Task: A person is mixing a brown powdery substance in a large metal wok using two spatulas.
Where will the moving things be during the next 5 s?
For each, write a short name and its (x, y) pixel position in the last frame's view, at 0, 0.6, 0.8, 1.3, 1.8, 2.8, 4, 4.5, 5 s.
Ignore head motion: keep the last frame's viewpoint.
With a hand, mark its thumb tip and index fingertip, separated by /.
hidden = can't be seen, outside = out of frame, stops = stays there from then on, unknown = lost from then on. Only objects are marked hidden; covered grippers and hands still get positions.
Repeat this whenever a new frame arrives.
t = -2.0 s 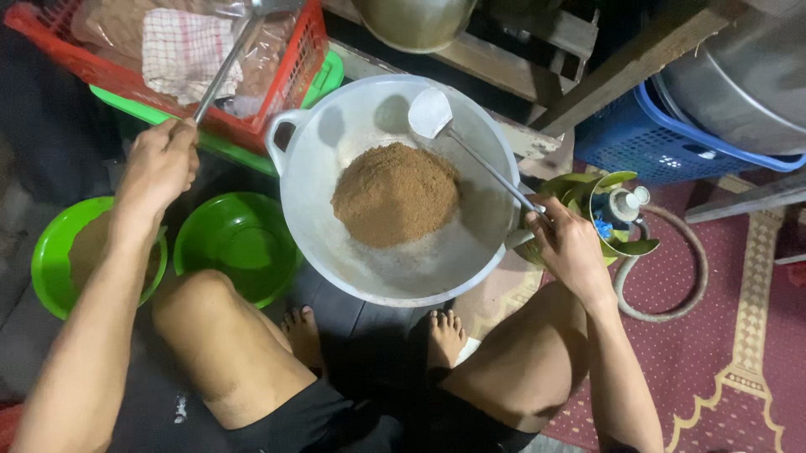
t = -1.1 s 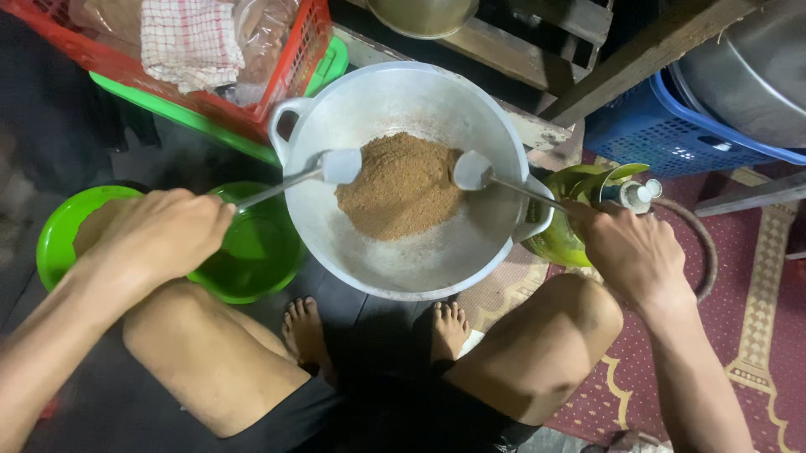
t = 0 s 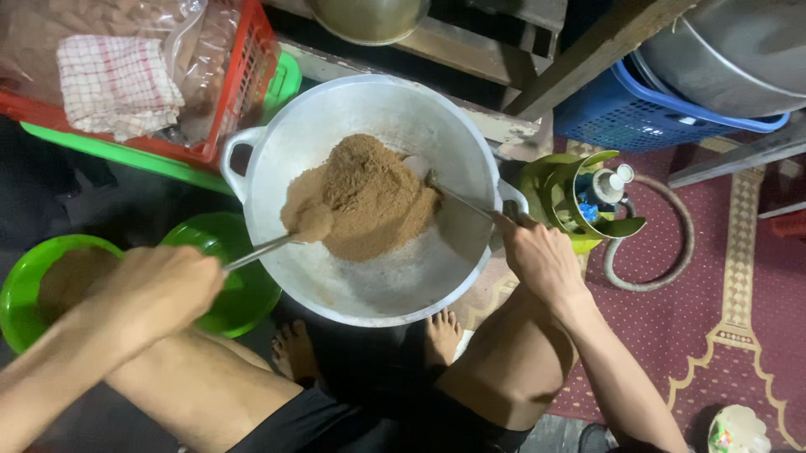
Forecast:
perforated metal spatula: (275, 244) (276, 246) (278, 260) (286, 231) (284, 171) (295, 216) (309, 254) (291, 221) (306, 208)
solid metal spatula: (461, 200) (473, 200) (471, 218) (458, 216) (438, 218) (454, 249) (440, 265) (459, 231) (466, 221)
left hand: (210, 282)/(183, 302) (220, 291)/(197, 308) (226, 293)/(194, 308) (252, 279)/(238, 266) (238, 228)/(235, 212) (258, 279)/(248, 285) (262, 312)/(244, 325) (240, 291)/(218, 294) (268, 263)/(258, 265)
right hand: (527, 234)/(526, 255) (557, 242)/(524, 213) (531, 250)/(548, 267) (530, 267)/(500, 244) (495, 263)/(478, 249) (509, 300)/(489, 276) (498, 302)/(474, 274) (505, 268)/(489, 242) (535, 272)/(508, 239)

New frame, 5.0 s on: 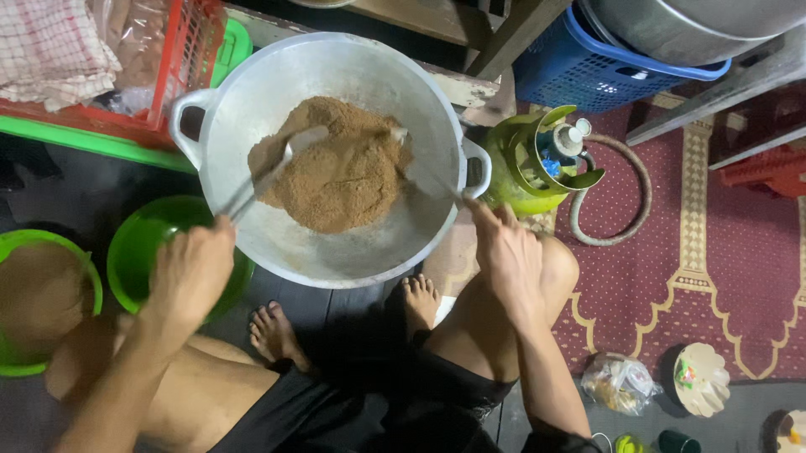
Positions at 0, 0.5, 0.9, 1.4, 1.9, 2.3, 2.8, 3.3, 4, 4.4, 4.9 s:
perforated metal spatula: (267, 176) (260, 208) (277, 208) (285, 222) (260, 236) (243, 212) (255, 209) (220, 234) (261, 196) (236, 176) (234, 228)
solid metal spatula: (431, 176) (433, 172) (396, 188) (395, 202) (394, 181) (430, 184) (424, 158) (428, 182) (420, 177) (403, 189) (432, 188)
left hand: (231, 234)/(221, 238) (205, 281)/(181, 294) (232, 265)/(218, 275) (239, 284)/(222, 287) (218, 310)/(194, 320) (190, 288)/(169, 294) (214, 275)/(195, 283) (164, 310)/(140, 316) (209, 275)/(194, 277) (194, 246)/(176, 255) (173, 308)/(152, 309)
right hand: (500, 220)/(472, 190) (509, 236)/(477, 201) (448, 230)/(434, 212) (455, 241)/(430, 209) (444, 224)/(429, 201) (505, 241)/(497, 250) (484, 206)/(459, 176) (507, 210)/(470, 180) (492, 218)/(463, 189) (462, 222)/(444, 200) (522, 222)/(479, 188)

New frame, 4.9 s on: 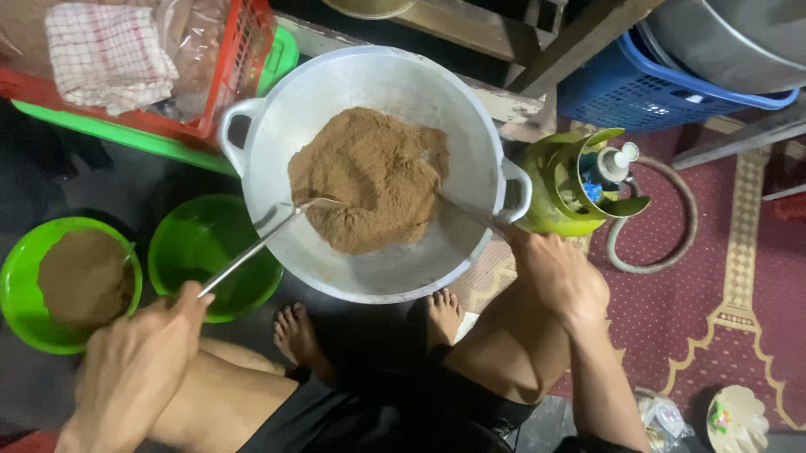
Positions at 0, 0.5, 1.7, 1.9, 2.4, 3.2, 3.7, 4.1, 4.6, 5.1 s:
perforated metal spatula: (267, 238) (292, 218) (306, 249) (321, 235) (255, 209) (297, 195) (282, 253) (338, 220) (305, 219) (282, 205)
solid metal spatula: (463, 208) (439, 207) (434, 217) (438, 212) (487, 229) (445, 208) (466, 192) (435, 197) (483, 184) (463, 212)
left hand: (205, 313)/(185, 313) (241, 283)/(226, 288) (257, 309)/(250, 316) (279, 285)/(261, 295) (204, 278)/(185, 290) (260, 264)/(252, 267) (237, 315)/(225, 327) (298, 271)/(287, 275) (248, 292)/(237, 296) (237, 245)/(218, 259)
right hand: (555, 250)/(512, 211) (502, 251)/(476, 219) (474, 254)/(456, 233) (476, 251)/(457, 223) (560, 280)/(551, 263) (487, 251)/(488, 248) (512, 227)/(506, 230) (461, 218)/(463, 227) (546, 252)/(530, 223) (510, 224)/(497, 219)

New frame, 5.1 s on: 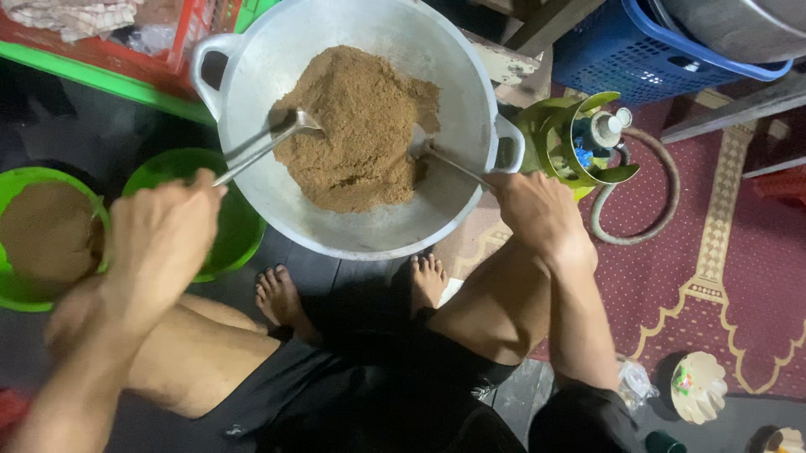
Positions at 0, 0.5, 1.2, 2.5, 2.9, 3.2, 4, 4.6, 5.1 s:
perforated metal spatula: (267, 148) (296, 157) (270, 206) (267, 191) (298, 178) (277, 190) (297, 168) (276, 139) (259, 119)
solid metal spatula: (458, 167) (420, 171) (460, 207) (445, 81) (432, 117) (444, 126) (445, 151) (452, 120) (464, 171)
left hand: (218, 189)/(198, 203) (259, 218)/(249, 215) (189, 269)/(190, 260) (212, 247)/(187, 250) (248, 232)/(231, 238) (219, 255)/(199, 259) (248, 213)/(227, 215) (222, 208)/(199, 212) (196, 149)/(169, 148)
right hand: (506, 180)/(493, 176) (451, 208)/(441, 192) (532, 240)/(522, 257) (509, 103)/(504, 106) (489, 139)/(472, 123) (534, 141)/(496, 124) (481, 167)/(470, 156) (538, 156)/(500, 135) (534, 166)/(537, 193)

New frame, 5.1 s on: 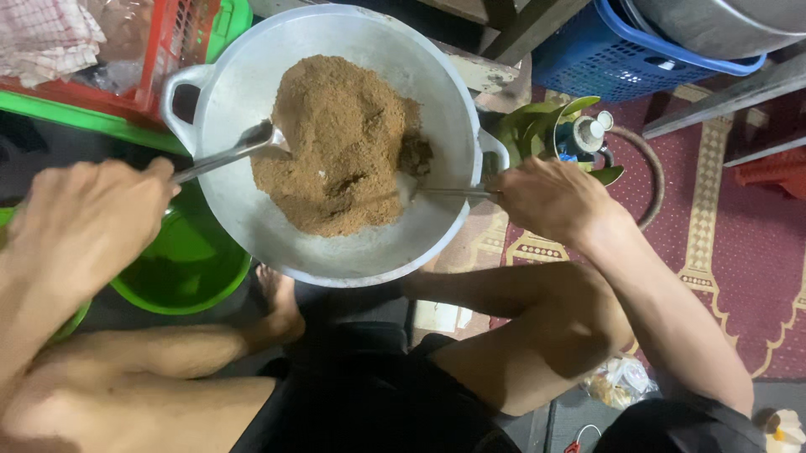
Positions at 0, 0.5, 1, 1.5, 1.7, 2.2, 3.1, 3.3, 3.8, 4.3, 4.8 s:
perforated metal spatula: (234, 154) (262, 156) (227, 133) (223, 145) (230, 144) (262, 160) (257, 155) (274, 162) (309, 170) (357, 163) (355, 171)
solid metal spatula: (448, 191) (390, 191) (450, 151) (457, 165) (452, 160) (455, 146) (445, 153) (431, 161) (366, 167) (375, 177) (343, 139)
left hand: (168, 191)/(140, 191) (205, 203)/(180, 199) (158, 206)/(144, 207) (158, 210)/(144, 207) (163, 208)/(148, 209) (184, 227)/(162, 232) (188, 227)/(193, 243) (218, 242)/(235, 248) (311, 235)/(329, 241) (354, 237)/(359, 237) (356, 240)/(357, 238)
right hand: (519, 183)/(523, 210) (462, 205)/(426, 190) (515, 192)/(503, 160) (524, 205)/(520, 201) (519, 190)/(526, 193) (535, 192)/(536, 183) (511, 206)/(510, 197) (487, 242)/(477, 215) (390, 227)/(383, 229) (361, 204)/(360, 220) (349, 209)/(344, 229)

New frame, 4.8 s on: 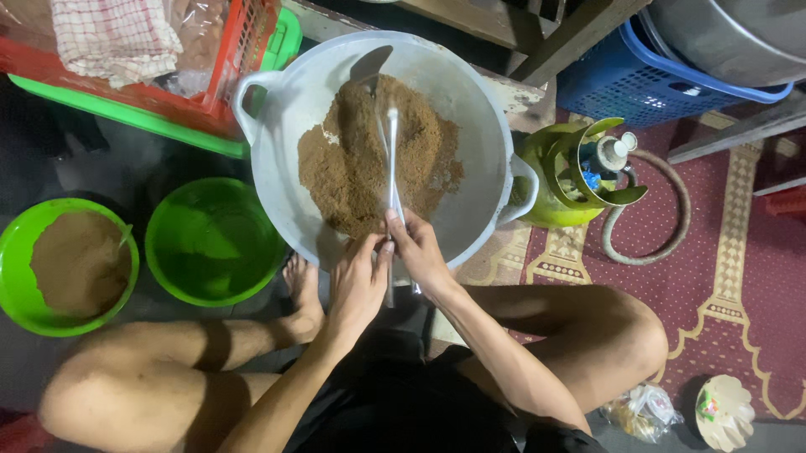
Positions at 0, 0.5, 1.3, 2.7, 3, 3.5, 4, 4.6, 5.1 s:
perforated metal spatula: (392, 176) (402, 158) (368, 151) (385, 157) (397, 165) (406, 174) (403, 173) (404, 178) (419, 178)
solid metal spatula: (383, 146) (396, 164) (362, 157) (381, 163) (393, 171) (400, 180) (399, 179) (400, 183) (413, 183)
red and white checkered cloth: (115, 34) (115, 34) (103, 14) (163, 95) (200, 157) (223, 142) (256, 139) (257, 138) (249, 164)
left hand: (389, 239)/(388, 239) (321, 232)/(308, 218) (156, 64)/(119, 41) (147, 86)/(133, 71) (186, 142)/(182, 141) (196, 118)/(211, 125) (256, 112)/(245, 118) (253, 124)/(245, 124) (244, 148)/(237, 152)
right hand: (384, 210)/(378, 229) (407, 203)/(398, 219) (380, 200)/(372, 217) (400, 204)/(390, 223) (409, 214)/(398, 230) (417, 223)/(408, 237) (417, 223)/(410, 238) (419, 226)/(411, 242) (431, 225)/(422, 239)

